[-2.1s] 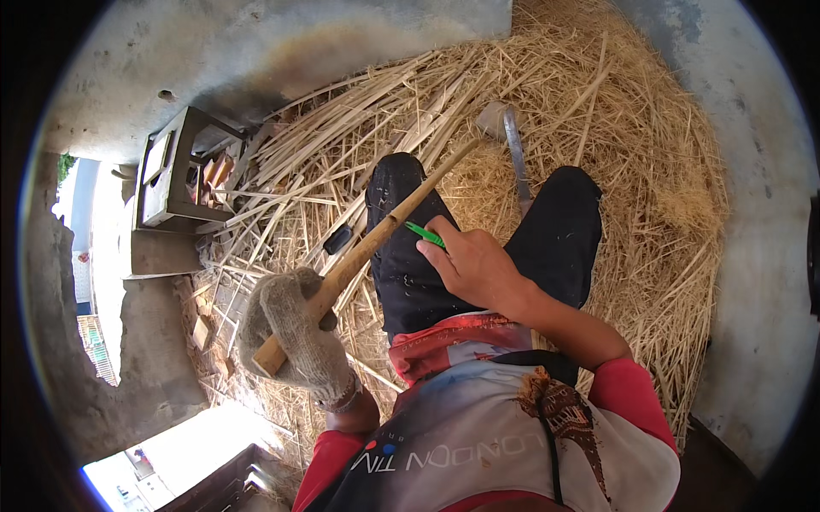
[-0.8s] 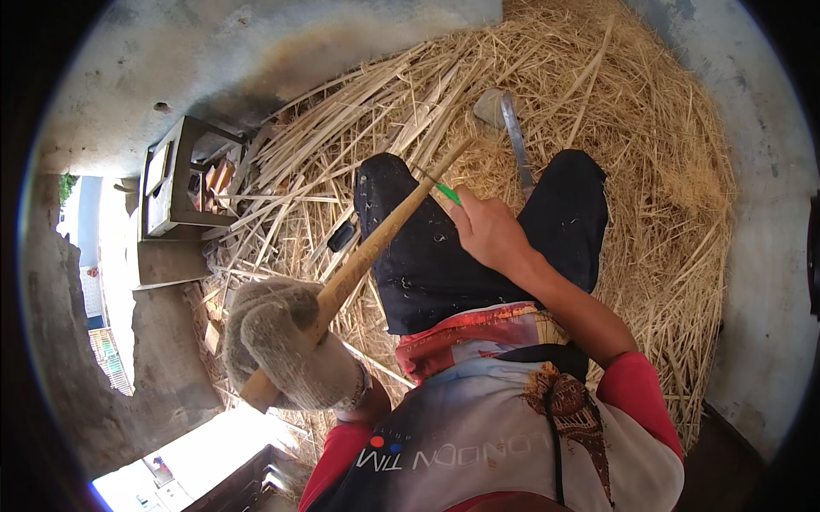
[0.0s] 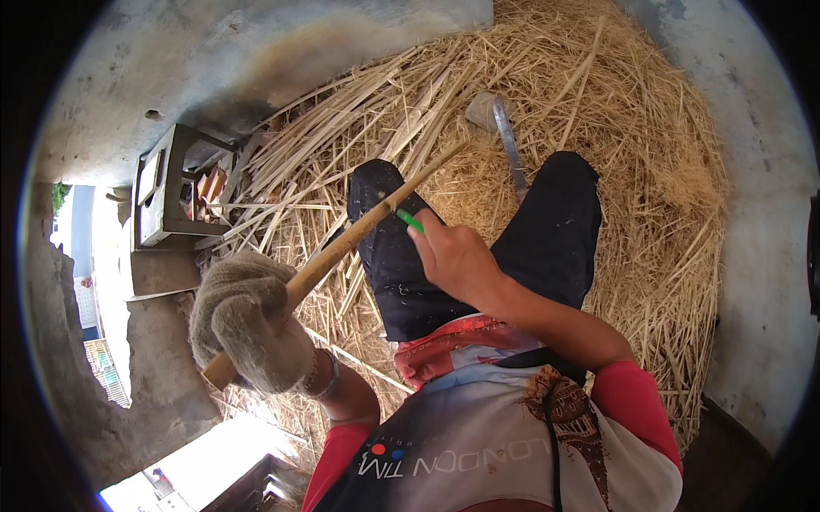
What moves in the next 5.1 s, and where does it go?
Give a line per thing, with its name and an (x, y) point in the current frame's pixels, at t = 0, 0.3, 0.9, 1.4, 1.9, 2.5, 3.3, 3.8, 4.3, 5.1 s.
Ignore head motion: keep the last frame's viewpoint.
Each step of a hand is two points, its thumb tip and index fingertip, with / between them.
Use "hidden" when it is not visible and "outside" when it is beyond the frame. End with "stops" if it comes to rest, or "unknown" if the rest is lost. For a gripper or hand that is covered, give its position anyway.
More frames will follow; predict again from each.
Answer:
long bamboo stick: (354, 234) (353, 236) (359, 230) (360, 225) (373, 238) (359, 257) (389, 285) (407, 286) (390, 293) (357, 265)
green-handled knife: (405, 216) (401, 217) (428, 184) (450, 186) (444, 171) (420, 196) (403, 241) (453, 210) (438, 213) (423, 215)
left hand: (226, 299)/(261, 296) (226, 288)/(254, 296) (249, 252)/(243, 257) (254, 255)/(236, 256) (265, 267)/(278, 279) (241, 297)/(272, 299) (345, 343)/(332, 313) (360, 350)/(344, 333) (377, 365)/(353, 331) (291, 292)/(308, 291)
right hand: (413, 236)/(425, 232) (412, 236)/(420, 231) (433, 207)/(441, 203) (449, 205)/(457, 202) (451, 191)/(459, 185) (432, 212)/(444, 210) (428, 255)/(442, 248) (452, 231)/(464, 229) (445, 231)/(457, 228) (433, 233)/(444, 232)

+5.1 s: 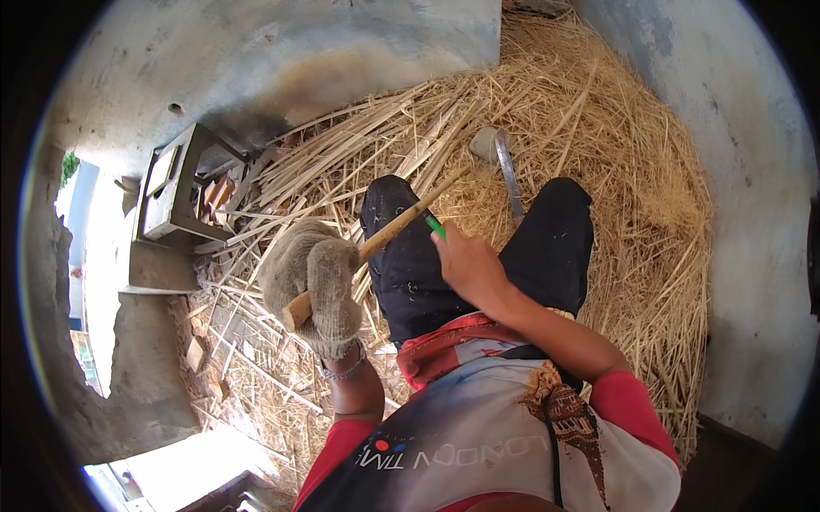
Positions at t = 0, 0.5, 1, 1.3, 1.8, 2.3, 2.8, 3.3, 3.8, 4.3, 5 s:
long bamboo stick: (388, 232) (407, 229) (386, 217) (391, 226) (386, 221) (366, 216) (383, 222) (402, 218) (387, 219) (372, 225) (383, 230)
green-handled knife: (432, 223) (460, 217) (426, 229) (429, 215) (405, 228) (393, 208) (411, 205) (442, 192) (446, 212) (393, 241) (396, 229)
left hand: (329, 245)/(337, 257) (322, 232)/(338, 246) (278, 226)/(299, 229) (293, 240)/(314, 244) (280, 220)/(295, 230) (266, 213)/(297, 230) (279, 212)/(307, 232) (287, 215)/(319, 228) (281, 234)/(304, 238) (297, 235)/(277, 229) (305, 227)/(309, 223)
right hand: (440, 238)/(449, 240) (461, 226)/(470, 228) (439, 248)/(449, 245) (431, 235)/(442, 236) (407, 239)/(420, 238) (402, 231)/(416, 232) (418, 223)/(430, 219) (456, 208)/(461, 201) (451, 224)/(459, 227) (407, 256)/(425, 253) (405, 244)/(419, 241)

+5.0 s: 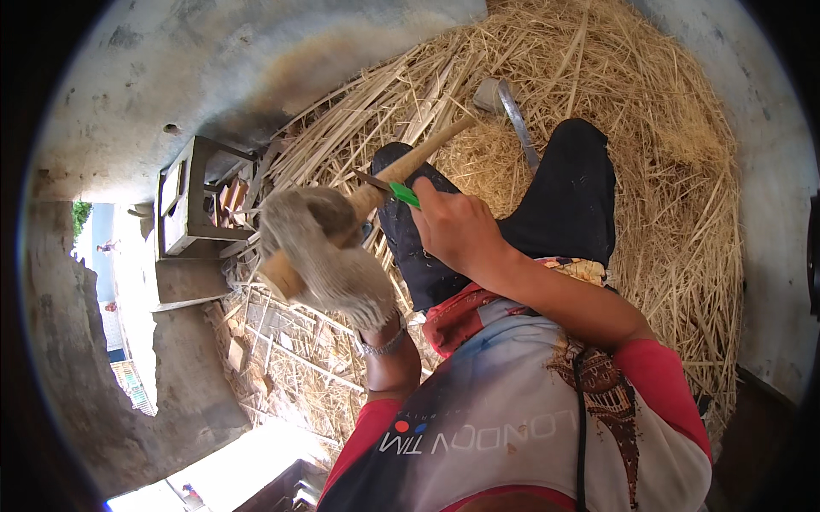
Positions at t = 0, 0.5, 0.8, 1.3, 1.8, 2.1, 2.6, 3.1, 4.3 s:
long bamboo stick: (372, 193) (364, 186) (374, 187) (393, 190) (395, 196) (398, 195) (408, 177) (419, 176) (376, 180)
green-handled knife: (398, 192) (453, 152) (404, 190) (414, 195) (415, 209) (420, 207) (441, 193) (461, 174) (425, 191)
left hand: (287, 204)/(295, 200) (270, 186)/(286, 184) (313, 205)/(286, 199) (322, 241)/(318, 227) (336, 243)/(312, 223) (355, 243)/(341, 224) (327, 340)/(328, 226) (263, 296)/(342, 289) (268, 266)/(315, 270)
right hand: (410, 206)/(424, 201) (463, 176)/(474, 171) (417, 215)/(438, 211) (450, 210)/(459, 205) (428, 233)/(446, 228) (445, 214)/(460, 210) (447, 209)/(460, 205) (463, 187)/(472, 187) (432, 201)/(443, 197)

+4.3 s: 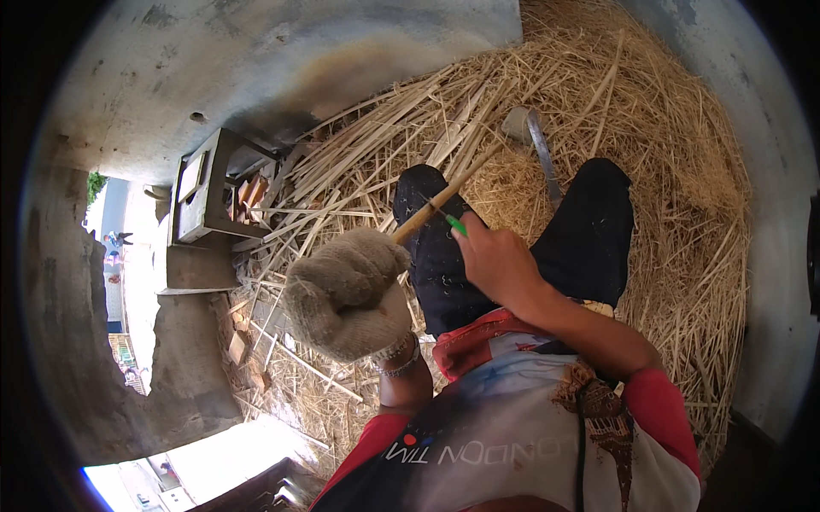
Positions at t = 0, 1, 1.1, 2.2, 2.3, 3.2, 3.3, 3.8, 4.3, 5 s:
long bamboo stick: (418, 220) (443, 195) (437, 203) (443, 222) (442, 223) (442, 231) (444, 230) (459, 228) (449, 219) (422, 220)
green-handled knife: (452, 221) (481, 215) (499, 198) (465, 218) (486, 211) (480, 187) (461, 195) (490, 187) (486, 184) (556, 133)
left hand: (305, 293)/(350, 299) (311, 274)/(344, 297) (298, 294)/(332, 316) (311, 324)/(342, 337) (311, 320)/(338, 338) (278, 324)/(332, 326) (284, 328)/(338, 329) (321, 310)/(356, 325) (264, 320)/(333, 325) (241, 299)/(309, 317)
right hand: (458, 233)/(469, 229) (486, 228)/(496, 229) (499, 217)/(503, 210) (473, 243)/(484, 240) (485, 229)/(494, 226) (492, 202)/(497, 195) (475, 211)/(485, 205) (500, 196)/(505, 192) (490, 193)/(497, 192) (558, 146)/(562, 139)

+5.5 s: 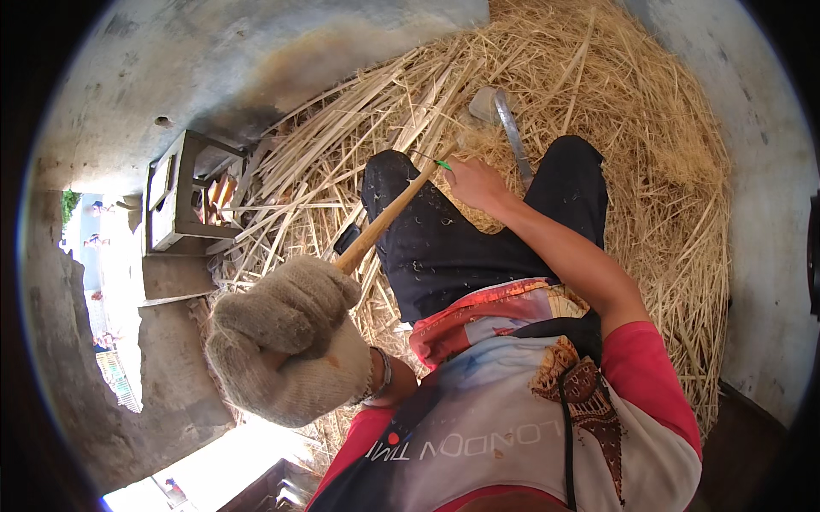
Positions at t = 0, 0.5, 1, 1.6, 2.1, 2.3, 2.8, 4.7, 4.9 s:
long bamboo stick: (377, 227) (348, 239) (369, 268) (381, 264) (388, 256) (398, 256) (401, 255) (377, 262) (387, 261)
green-handled knife: (441, 164) (472, 147) (437, 215) (444, 215) (426, 222) (469, 194) (445, 216) (429, 223) (410, 277)
left hand: (220, 326)/(282, 336) (199, 363)/(261, 372) (280, 377)/(308, 381) (302, 387)/(327, 382) (316, 399)/(340, 383) (326, 401)/(345, 383) (350, 392)/(351, 382) (310, 370)/(322, 364) (322, 385)/(334, 376)
right hand: (448, 172)/(454, 169) (477, 156)/(481, 148) (440, 228)/(449, 221) (442, 238)/(453, 233) (440, 234)/(449, 228) (463, 200)/(475, 196) (443, 231)/(453, 226) (429, 249)/(442, 244) (417, 281)/(431, 271)

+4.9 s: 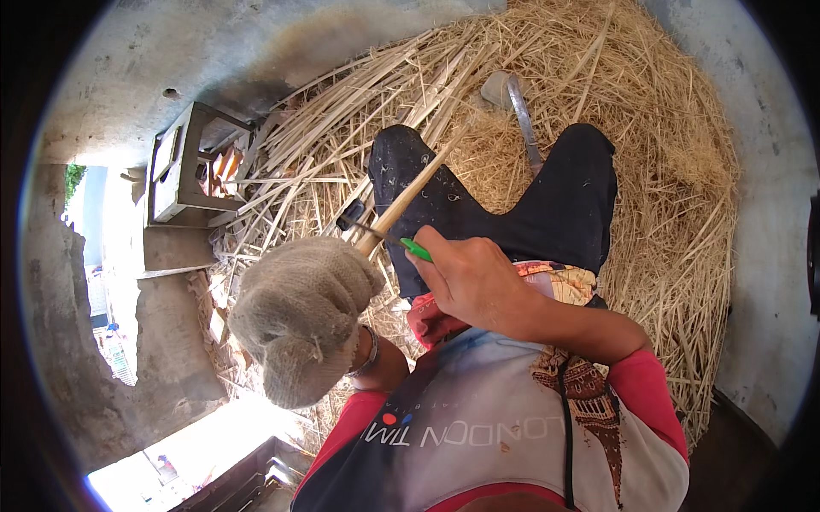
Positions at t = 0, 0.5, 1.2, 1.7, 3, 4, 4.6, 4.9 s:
long bamboo stick: (389, 215) (371, 227) (400, 201) (401, 197) (394, 196) (371, 204) (367, 196) (361, 192)
green-handled knife: (411, 246) (458, 184) (428, 188) (476, 163) (450, 163) (439, 170) (443, 158) (475, 152)
left hand: (309, 343)/(324, 337) (258, 330)/(299, 323) (293, 317)/(320, 308) (266, 314)/(303, 311) (311, 341)/(321, 325) (235, 328)/(270, 325) (219, 316)/(258, 326) (205, 309)/(249, 324)
right hand: (419, 251)/(433, 242) (457, 196)/(467, 195) (434, 204)/(444, 199) (470, 173)/(480, 174) (460, 168)/(467, 163) (440, 178)/(450, 177) (450, 160)/(458, 157) (474, 163)/(481, 164)

